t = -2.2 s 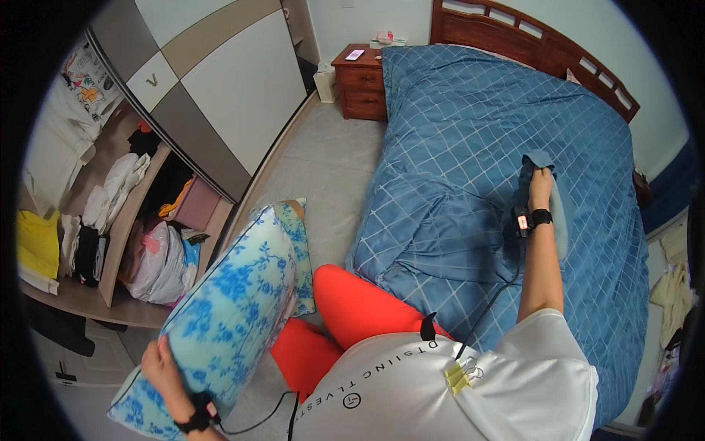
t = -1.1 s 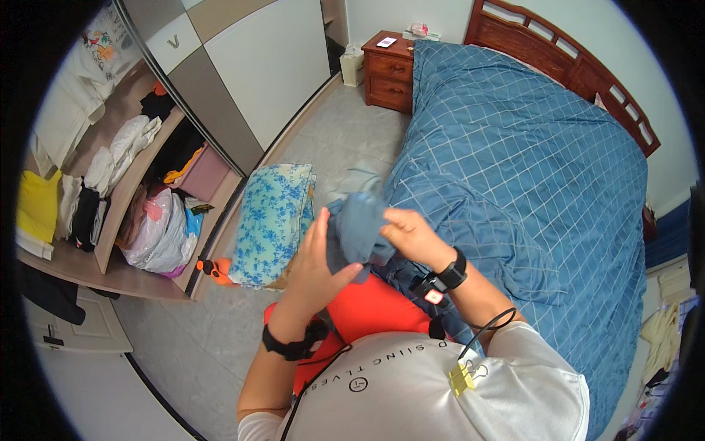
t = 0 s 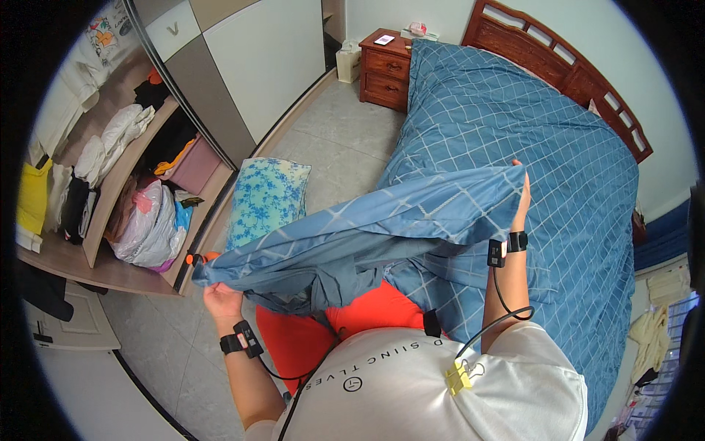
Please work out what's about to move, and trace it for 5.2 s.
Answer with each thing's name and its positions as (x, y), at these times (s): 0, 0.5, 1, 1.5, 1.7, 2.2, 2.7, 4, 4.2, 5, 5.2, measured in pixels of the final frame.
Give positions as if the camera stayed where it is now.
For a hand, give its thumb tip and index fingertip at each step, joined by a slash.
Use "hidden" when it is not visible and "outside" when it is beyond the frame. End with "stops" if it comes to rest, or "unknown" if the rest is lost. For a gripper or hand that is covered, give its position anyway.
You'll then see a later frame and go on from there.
blue checked pillowcase: (358, 237) (349, 251) (335, 242) (454, 176) (448, 222) (447, 231) (444, 230) (340, 279) (339, 270) (483, 218) (477, 225)
left hand: (212, 276)/(216, 256) (222, 274)/(234, 261) (186, 261)/(193, 256) (235, 241)/(236, 215) (336, 282)/(340, 278) (349, 300)/(348, 306) (364, 302)/(352, 308) (116, 346)/(100, 340) (165, 251)/(164, 237) (381, 261)/(386, 256) (374, 269)/(377, 264)
right hand: (521, 170)/(513, 162) (432, 227)/(429, 217) (439, 176)/(434, 171) (598, 178)/(598, 163) (558, 257)/(559, 241) (518, 275)/(520, 264) (513, 275)/(514, 266) (430, 260)/(424, 254) (449, 191)/(447, 191) (565, 286)/(567, 282) (547, 293)/(550, 284)

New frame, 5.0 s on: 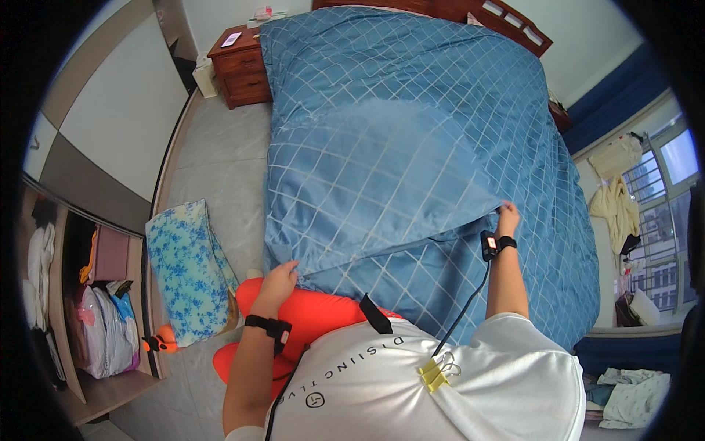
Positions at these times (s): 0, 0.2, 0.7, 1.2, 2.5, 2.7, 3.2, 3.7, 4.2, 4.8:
blue checked pillowcase: (374, 182) (373, 190) (376, 193) (375, 192) (348, 169) (378, 93) (384, 129) stops
blue checked pillowcase: hidden hidden hidden hidden (325, 249) (334, 233) (343, 237) (304, 239) (299, 258) (302, 252)
left hand: (294, 271)/(297, 262) (292, 280)/(293, 272) (287, 275)/(269, 263) (296, 280)/(266, 258) (224, 285)/(218, 267) (219, 295)/(215, 278) (219, 295)/(213, 276) (154, 312)/(139, 288) (216, 331)/(211, 317) (251, 309)/(237, 292)
right hand: (501, 205)/(501, 200) (484, 219)/(483, 208) (359, 239)/(354, 221) (352, 249)/(345, 231) (371, 155)/(364, 148) (411, 61)/(404, 55) (370, 274)/(364, 261) (406, 156)/(400, 149) (328, 213)/(322, 193) (341, 211)/(323, 193)

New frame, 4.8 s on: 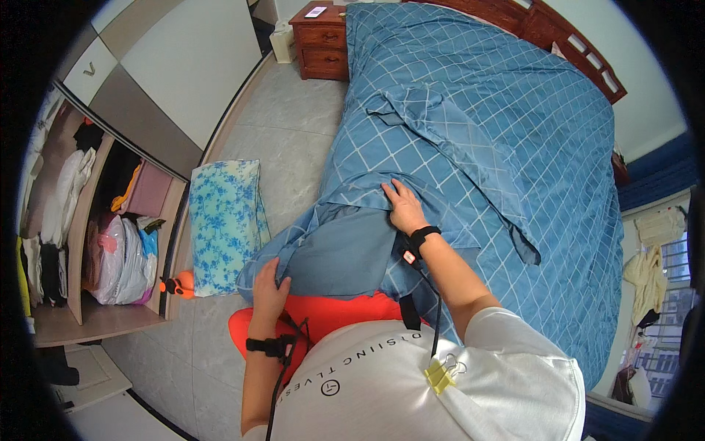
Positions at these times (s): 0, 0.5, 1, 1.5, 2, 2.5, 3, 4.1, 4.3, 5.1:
blue checked pillowcase: (347, 237) (343, 235) (278, 248) (297, 290) (370, 61) (438, 191) (421, 211) (399, 210) (398, 210) (407, 210)
left hand: (284, 281)/(275, 261) (281, 279)/(275, 266) (142, 312)/(132, 299) (79, 384)/(69, 375) (82, 118)/(89, 91) (329, 247)/(345, 240) (332, 273)/(346, 268) (330, 271)/(340, 265) stops
right hand: (398, 208)/(386, 186) (390, 184)/(384, 183) (398, 203)/(385, 191) (353, 235)/(350, 232) (635, 108)/(638, 93) (555, 259)/(559, 246) (531, 229)/(532, 221) (463, 225)/(458, 224) (441, 209)/(435, 211) (522, 240)/(517, 240)

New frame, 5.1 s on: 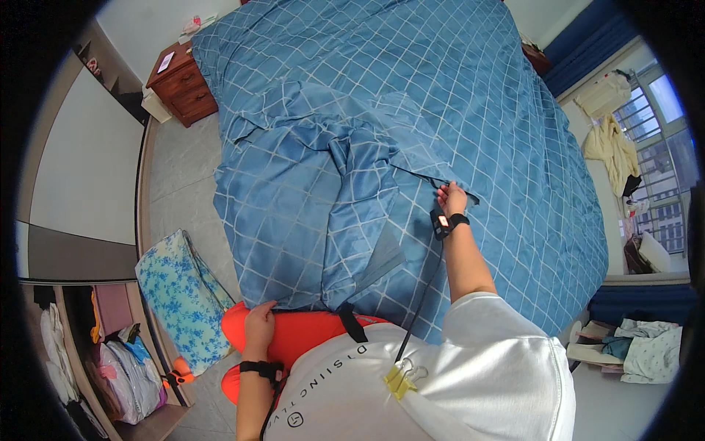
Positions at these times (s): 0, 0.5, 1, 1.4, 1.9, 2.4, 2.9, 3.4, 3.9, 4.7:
blue checked pillowcase: (397, 127) (375, 121) (423, 90) (359, 238) (348, 250) (289, 186) (247, 187) (290, 237) (289, 224) (291, 218)
blue checked pillowcase: (308, 220) (303, 218) (289, 226) (269, 216) (269, 216) (269, 216) (269, 216) hidden hidden hidden
left hand: (269, 312)/(273, 303) (270, 313)/(273, 304) (270, 312)/(273, 304) (250, 309)/(252, 296) (288, 316)/(269, 295) (173, 252)/(167, 254) (107, 315)/(106, 298) (269, 357)/(280, 351) (290, 351)/(298, 345) (292, 348)/(296, 338)
right hand: (453, 181)/(449, 183) (456, 125)/(452, 128) (407, 169)/(402, 115) (297, 350)/(300, 336) (385, 182)/(396, 164) (354, 73)/(351, 72) (573, 90)/(555, 64) (422, 120)/(412, 134) (358, 183)/(360, 181) (327, 234)/(322, 226)

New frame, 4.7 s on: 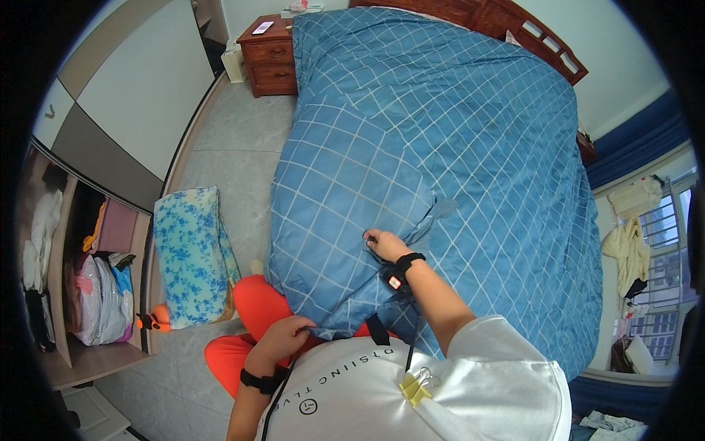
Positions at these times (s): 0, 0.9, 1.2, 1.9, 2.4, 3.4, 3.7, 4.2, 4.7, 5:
left hand: (307, 333)/(313, 325) (297, 319)/(299, 316) (295, 323)/(300, 317) (289, 331)/(295, 323) (289, 332)/(293, 325) (285, 334)/(288, 330) (263, 339)/(265, 336) (249, 341)/(252, 335) stops
right hand: (369, 243)/(365, 235) (369, 233)/(363, 209) stops

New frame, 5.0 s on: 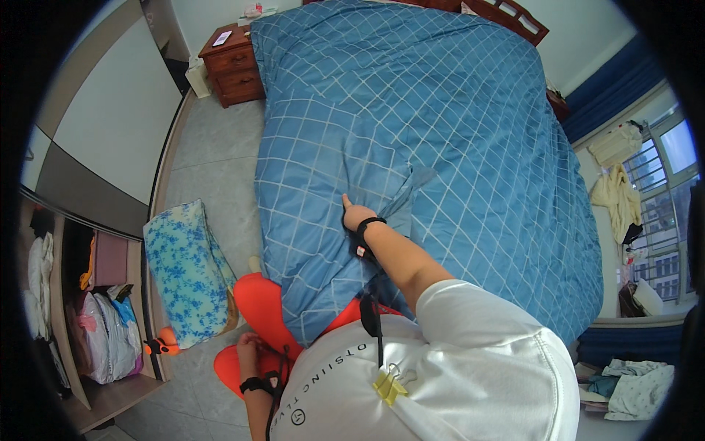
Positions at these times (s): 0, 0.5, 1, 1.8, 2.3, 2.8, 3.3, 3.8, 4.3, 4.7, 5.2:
right hand: (353, 213)/(347, 195) (356, 213)/(346, 194) (349, 212)/(347, 193) (359, 256)/(338, 247) (355, 256)/(336, 247) (351, 252)/(334, 245) (348, 250)/(335, 246) stops

